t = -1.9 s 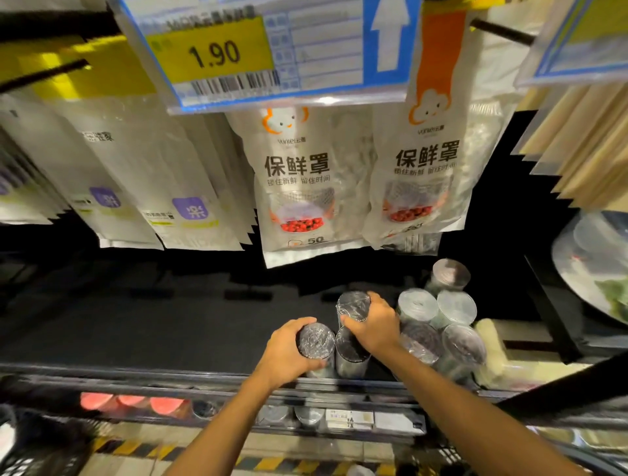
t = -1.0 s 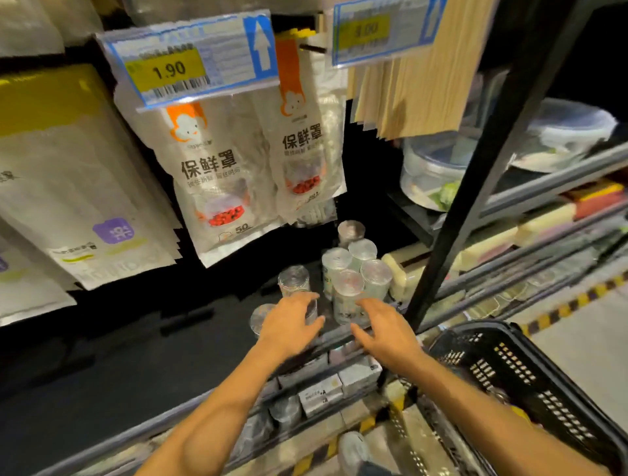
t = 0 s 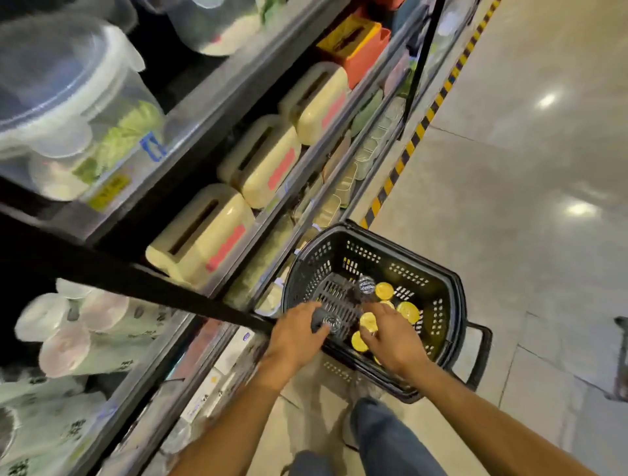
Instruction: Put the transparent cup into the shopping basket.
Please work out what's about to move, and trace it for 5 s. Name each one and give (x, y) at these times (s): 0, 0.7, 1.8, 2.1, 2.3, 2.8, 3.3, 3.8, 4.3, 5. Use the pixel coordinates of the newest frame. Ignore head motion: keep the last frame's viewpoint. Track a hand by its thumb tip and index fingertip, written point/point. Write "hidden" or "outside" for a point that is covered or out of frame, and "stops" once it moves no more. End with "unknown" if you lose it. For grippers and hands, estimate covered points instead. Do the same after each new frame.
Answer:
transparent cup with dark lid: (322, 319) (335, 309) (339, 294) (333, 283) (324, 287) outside outside outside outside outside
transparent cup with dark lid: (366, 286) (362, 283) (363, 280) (366, 268) (360, 266) (219, 426) outside outside outside outside
left hand: (329, 320)/(320, 301) (345, 315)/(328, 306) (348, 301)/(330, 284) (347, 289)/(323, 267) (340, 289)/(311, 262) (147, 467)/(64, 407) outside outside outside outside
right hand: (358, 323)/(359, 300) (360, 288)/(368, 276) (357, 288)/(370, 265) (358, 281)/(368, 251) (349, 280)/(354, 237) outside/(150, 350) outside outside outside outside

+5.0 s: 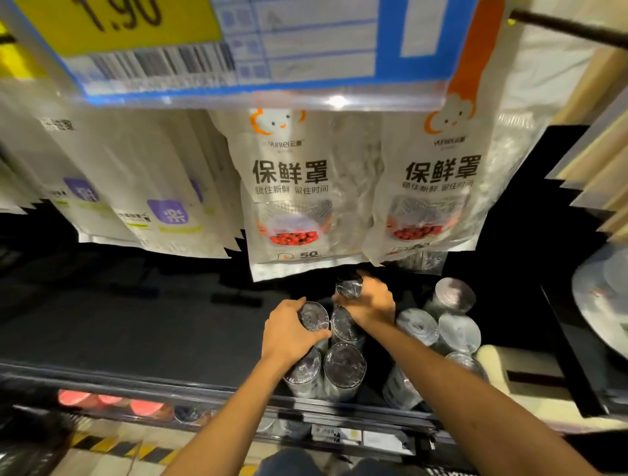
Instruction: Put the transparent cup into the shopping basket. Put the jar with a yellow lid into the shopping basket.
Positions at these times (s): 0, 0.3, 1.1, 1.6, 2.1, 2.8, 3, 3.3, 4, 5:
left hand: (334, 331)/(303, 293) (335, 331)/(308, 292) (379, 445)/(387, 396) outside outside outside outside outside outside outside
right hand: (330, 294)/(357, 268) (331, 295)/(353, 280) (408, 472)/(437, 437) outside outside outside outside outside outside outside

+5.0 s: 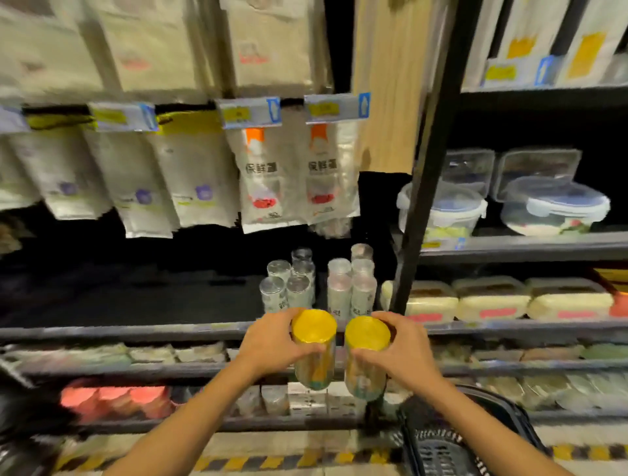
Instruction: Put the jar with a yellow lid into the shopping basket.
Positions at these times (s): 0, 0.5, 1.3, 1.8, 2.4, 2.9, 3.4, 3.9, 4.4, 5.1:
orange jar with yellow lid: (314, 345) (169, 310) (217, 287) (218, 295) stops
orange jar with yellow lid: (366, 354) (219, 313) (241, 284) (242, 298) stops
left hand: (328, 347)/(310, 309) (174, 310)/(178, 282) (220, 290)/(217, 275) (222, 298)/(216, 283) (220, 299)/(225, 294) (273, 359)/(289, 346) (426, 459)/(438, 433) (500, 469)/(494, 450) outside outside
right hand: (349, 352)/(365, 315) (198, 310)/(228, 281) (231, 283)/(242, 274) (227, 295)/(253, 277) (233, 301)/(248, 293) (289, 372)/(307, 365) outside outside outside outside

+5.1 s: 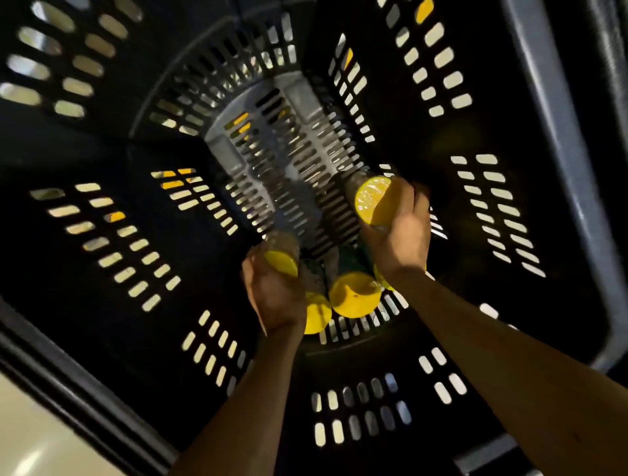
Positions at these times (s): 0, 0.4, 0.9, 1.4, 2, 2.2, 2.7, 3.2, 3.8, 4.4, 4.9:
orange jar with yellow lid: (281, 256) (298, 249) hidden hidden hidden hidden hidden hidden hidden hidden hidden
orange jar with yellow lid: (373, 199) (378, 218) hidden hidden hidden hidden hidden hidden hidden hidden hidden
left hand: (302, 268)/(265, 243) (316, 270)/(273, 218) unknown
right hand: (363, 221)/(397, 178) (365, 247)/(403, 186) unknown

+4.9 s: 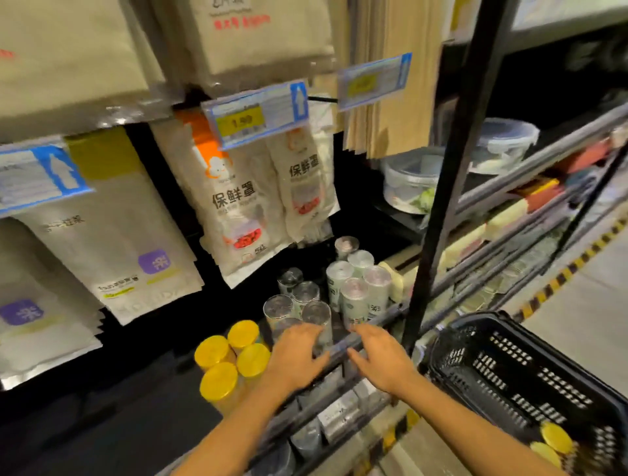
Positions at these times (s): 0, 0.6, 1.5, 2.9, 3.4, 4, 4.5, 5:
teal jar with yellow lid: (545, 454) (545, 454) (545, 454) (537, 434) (547, 386) (598, 357) (533, 462) outside
teal jar with yellow lid: (556, 438) (556, 438) (556, 438) (554, 420) (588, 381) outside (570, 386) (306, 426)
left hand: (332, 346)/(328, 324) (592, 417)/(576, 386) (554, 405)/(533, 392) (555, 441)/(516, 424) (571, 397)/(531, 371) outside/(555, 327) (596, 449)/(456, 405) outside/(141, 473)
right hand: (346, 342)/(347, 318) outside/(624, 418) (572, 401)/(574, 395) (554, 427)/(560, 414) (589, 392)/(579, 362) outside/(599, 299) (574, 403)/(506, 336) (285, 444)/(268, 358)

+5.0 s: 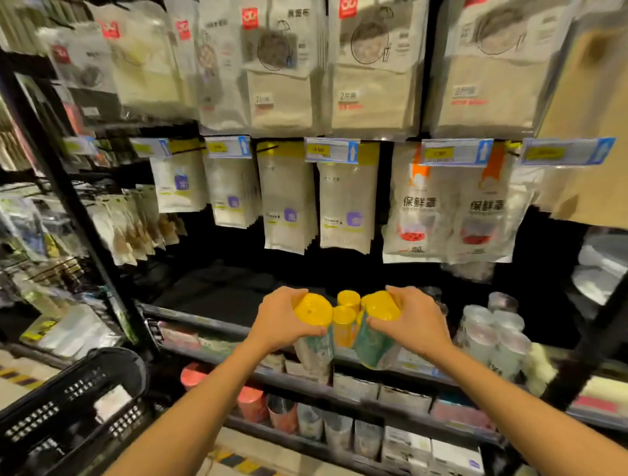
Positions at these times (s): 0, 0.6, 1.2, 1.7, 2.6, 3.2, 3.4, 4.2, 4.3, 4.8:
teal jar with yellow lid: (314, 331) (301, 291) (312, 312) (310, 314) (310, 317) (310, 317) (310, 317) hidden hidden hidden
teal jar with yellow lid: (378, 328) (322, 269) (320, 287) (319, 291) (320, 293) (320, 293) (320, 293) hidden hidden hidden
left hand: (325, 327)/(305, 287) (309, 292)/(297, 272) (317, 313)/(315, 301) (317, 315)/(308, 298) (309, 297)/(309, 290) (314, 369)/(325, 358) (327, 427)/(342, 418) outside outside outside
right hand: (364, 318)/(380, 287) (311, 267)/(326, 246) (310, 288)/(325, 272) (307, 292)/(323, 278) (316, 287)/(324, 279) (330, 379)/(345, 370) (351, 449)/(371, 441) outside outside outside

